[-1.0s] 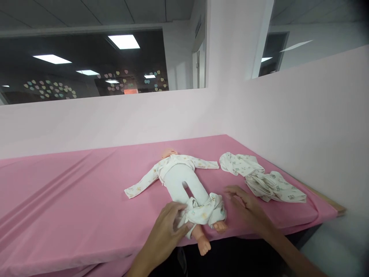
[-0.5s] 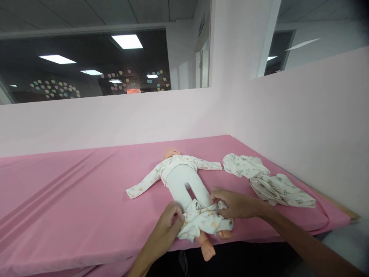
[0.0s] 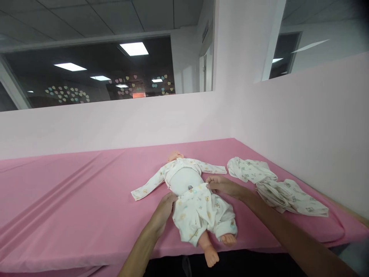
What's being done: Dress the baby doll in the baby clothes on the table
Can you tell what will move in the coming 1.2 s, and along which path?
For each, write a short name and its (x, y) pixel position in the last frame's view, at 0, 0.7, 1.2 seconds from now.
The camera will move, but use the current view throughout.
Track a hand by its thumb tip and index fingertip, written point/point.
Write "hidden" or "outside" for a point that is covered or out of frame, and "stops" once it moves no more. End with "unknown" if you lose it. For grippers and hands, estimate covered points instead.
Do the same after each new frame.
left hand: (178, 200)/(173, 203) (181, 197)/(175, 210) (176, 188)/(173, 198)
right hand: (207, 187)/(210, 190) (200, 169)/(209, 177) (200, 177)/(206, 185)

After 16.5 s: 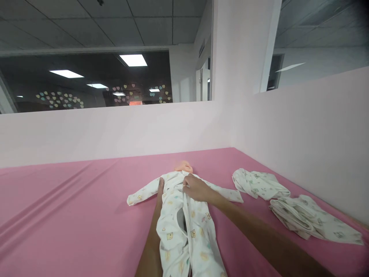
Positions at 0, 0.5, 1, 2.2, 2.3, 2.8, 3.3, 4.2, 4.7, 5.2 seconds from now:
white baby shirt with yellow bear print: (180, 178) (180, 178) (183, 181) (185, 185) (186, 191) (184, 192) (184, 192) (186, 191) (183, 192) (185, 194)
right hand: (185, 189)/(187, 189) (190, 184)/(192, 186) (204, 187)/(204, 184) (202, 195)/(197, 198) (205, 204)/(199, 208) (212, 208)/(213, 216) unknown

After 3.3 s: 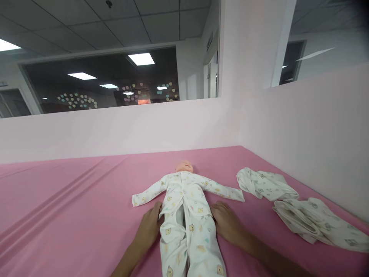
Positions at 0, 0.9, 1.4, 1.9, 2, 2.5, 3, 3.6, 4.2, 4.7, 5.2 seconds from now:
left hand: (163, 216)/(164, 217) (183, 216)/(183, 228) (174, 173)/(178, 176) (183, 173)/(184, 176) (181, 173)/(183, 175) (178, 175)/(180, 176) (179, 175)/(178, 171) (181, 180)/(181, 183) (178, 179)/(176, 183) (178, 179)/(178, 182) (181, 178)/(181, 180)

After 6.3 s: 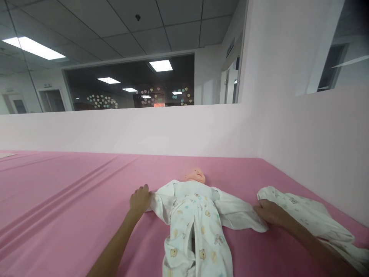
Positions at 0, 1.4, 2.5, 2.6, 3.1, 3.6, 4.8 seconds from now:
white baby shirt with yellow bear print: (216, 202) (214, 206) (216, 204) (217, 204) (225, 205) (233, 205) (234, 219)
left hand: (150, 191)/(150, 193) (149, 200)/(151, 205) (146, 194)/(148, 194) (145, 192)/(147, 192) (200, 184)/(202, 184) (215, 197)/(219, 194) (242, 213)/(243, 208)
right hand: (256, 206)/(262, 210) (165, 203)/(160, 200) (157, 194)/(158, 194) (173, 184)/(172, 188) (256, 205)/(263, 218) (283, 197)/(281, 201) (248, 202)/(246, 202)

